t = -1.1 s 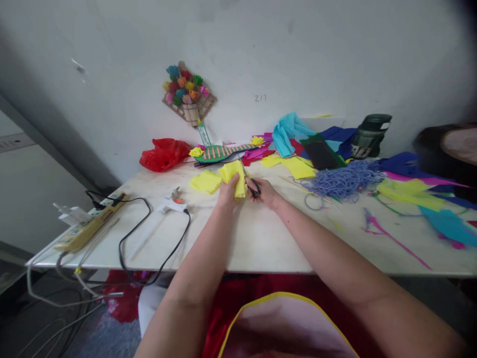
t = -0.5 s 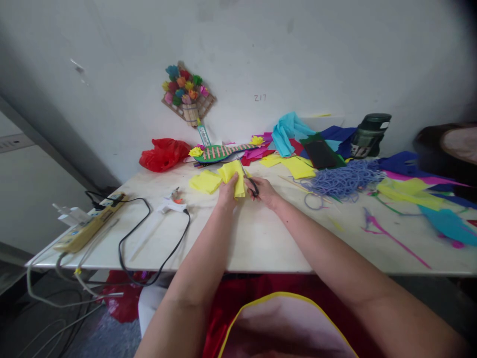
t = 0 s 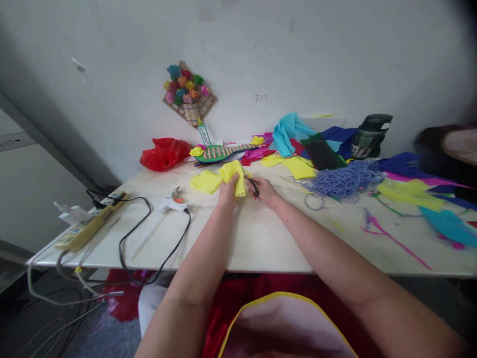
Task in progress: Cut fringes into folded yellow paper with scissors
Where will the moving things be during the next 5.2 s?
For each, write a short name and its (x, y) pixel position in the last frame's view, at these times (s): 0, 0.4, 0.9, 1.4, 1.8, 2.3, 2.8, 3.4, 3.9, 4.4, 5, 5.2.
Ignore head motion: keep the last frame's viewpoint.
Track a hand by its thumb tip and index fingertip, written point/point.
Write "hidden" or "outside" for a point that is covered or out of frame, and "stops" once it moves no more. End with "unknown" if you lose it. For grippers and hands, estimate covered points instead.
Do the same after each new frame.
black-handled scissors: (251, 184) (250, 184) (251, 181) (252, 182) (252, 182) (253, 181) (255, 181) (251, 181) (252, 179) (256, 177) (260, 188) (266, 192)
right hand: (244, 181)/(247, 187) (244, 181)/(247, 187) (246, 179)/(248, 186) (245, 181)/(247, 185) (247, 178)/(249, 185) (247, 179)/(252, 185) (251, 175)/(250, 180) (249, 177)/(247, 182) (248, 177)/(249, 181) (255, 179)/(259, 179) (266, 188)/(267, 186) (258, 175)/(261, 183)

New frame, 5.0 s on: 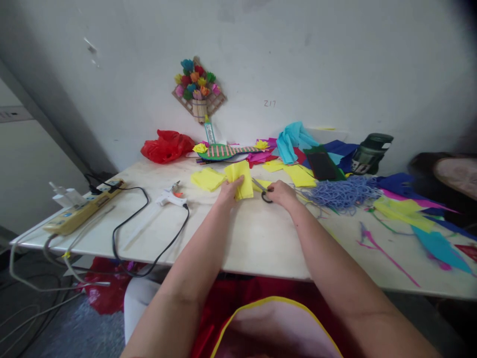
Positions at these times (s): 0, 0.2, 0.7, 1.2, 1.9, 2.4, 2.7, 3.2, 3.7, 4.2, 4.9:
black-handled scissors: (264, 191) (273, 196) stops
yellow paper sheet: (239, 179) (242, 180) (249, 182) (250, 180) (252, 179) (253, 179) (252, 179) (246, 174) (248, 176) stops
yellow paper sheet: hidden hidden hidden hidden hidden hidden hidden (274, 166) (280, 162) (253, 181) (253, 181)
left hand: (244, 177)/(242, 174) (248, 179)/(247, 176) (250, 184)/(248, 179) (245, 179)/(245, 180) (248, 179)/(248, 180) (249, 180)/(249, 180) (248, 179)/(249, 181) (241, 176)/(241, 176) (243, 178)/(244, 177) (245, 184)/(245, 175) (244, 179)/(240, 184)
right hand: (267, 193)/(267, 190) (261, 178)/(262, 186) (260, 181)/(265, 186) (264, 180)/(265, 173) (265, 179)/(265, 175) (266, 180)/(270, 183) (268, 176)/(270, 179) (282, 172)/(282, 174) (285, 168)/(285, 171) (263, 180)/(264, 181) (262, 179)/(264, 181)

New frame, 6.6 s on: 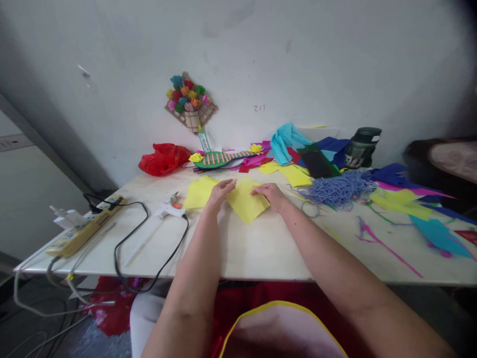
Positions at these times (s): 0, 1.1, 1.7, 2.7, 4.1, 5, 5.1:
yellow paper sheet: (247, 200) (251, 203) (251, 203) (250, 202) (245, 192) (235, 185) (234, 185)
left hand: (235, 181)/(235, 181) (240, 194)/(244, 189) (244, 194)/(245, 187) (244, 191)/(241, 194) (238, 181)/(238, 185) (224, 177)/(225, 183) (223, 177)/(224, 184)
right hand: (253, 189)/(253, 193) (257, 191)/(253, 188) (254, 188)/(252, 185) (255, 189)/(252, 188) (256, 185)/(257, 189) (266, 198)/(261, 188) (266, 197)/(261, 188)

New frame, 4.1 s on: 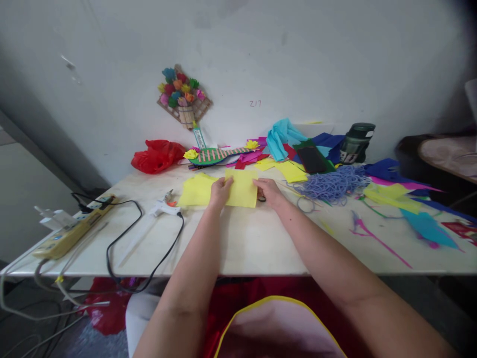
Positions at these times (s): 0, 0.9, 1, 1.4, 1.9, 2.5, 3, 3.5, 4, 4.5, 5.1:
black-handled scissors: (261, 197) (259, 190) (259, 190) (267, 176) (274, 179) (288, 184) stops
yellow paper sheet: (241, 189) (230, 182) (229, 182) (223, 177) (233, 190) (246, 206) stops
long yellow paper strip: hidden hidden hidden (253, 185) (250, 185) (247, 183) (255, 175) (243, 179) (245, 184) (244, 184) (240, 177)
left hand: (233, 178)/(233, 182) (220, 174)/(221, 180) (219, 174)/(220, 181) (212, 173)/(215, 179) unknown
right hand: (252, 181)/(253, 186) (262, 194)/(257, 185) (262, 194)/(257, 184) (271, 182)/(269, 174) (277, 183)/(274, 180) (262, 186)/(259, 188) (265, 176)/(262, 177) (247, 185)/(243, 186) (250, 177)/(248, 177) (249, 178)/(246, 180) (255, 172)/(256, 172)

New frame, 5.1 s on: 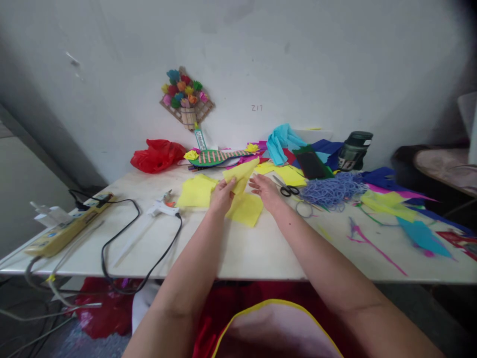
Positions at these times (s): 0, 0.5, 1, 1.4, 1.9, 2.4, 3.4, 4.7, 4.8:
long yellow paper strip: (240, 179) (245, 179) (246, 185) (243, 184) (244, 184) (243, 184) (245, 182) (266, 175) (265, 175)
left hand: (236, 179)/(237, 175) (238, 181)/(238, 177) (234, 185)/(230, 177) (233, 180)/(231, 181) (231, 179)/(231, 180) (229, 177)/(228, 179) (226, 178)/(225, 182) (239, 199)/(233, 197) (235, 196)/(232, 194)
right hand: (255, 175)/(256, 175) (253, 184)/(255, 180) (256, 179)/(257, 180) (254, 178)/(257, 183) (254, 180)/(255, 175) (256, 182)/(255, 177) (264, 175)/(273, 183) (287, 169)/(292, 181) (288, 169)/(292, 181)

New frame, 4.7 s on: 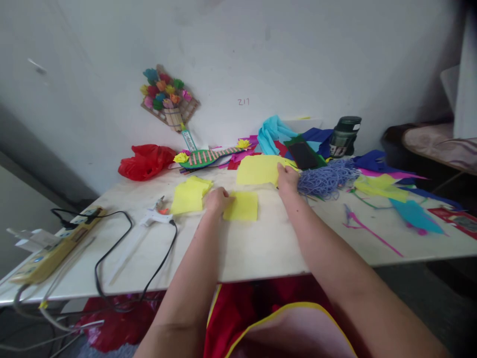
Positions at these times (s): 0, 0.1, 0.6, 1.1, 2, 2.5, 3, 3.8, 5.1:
yellow paper sheet: (241, 206) (238, 206) (201, 180) (186, 198) stops
long yellow paper strip: (259, 171) (258, 171) (253, 175) (242, 184) (239, 199) (241, 201) (238, 201) (241, 200) (244, 199)
left hand: (234, 199)/(228, 198) (230, 196)/(226, 194) (194, 171)/(193, 171) (230, 172)/(230, 174) (220, 195)/(220, 195) (221, 198)/(219, 197) (218, 195)/(213, 193) (223, 196)/(213, 194) (244, 197)/(243, 189)
right hand: (279, 163)/(285, 175) (280, 163)/(285, 175) (270, 166)/(276, 177) (252, 180)/(258, 186) (255, 187)/(255, 178) (257, 189)/(251, 188) (247, 196)/(251, 195) (250, 194)/(253, 191) (253, 191)/(253, 190)

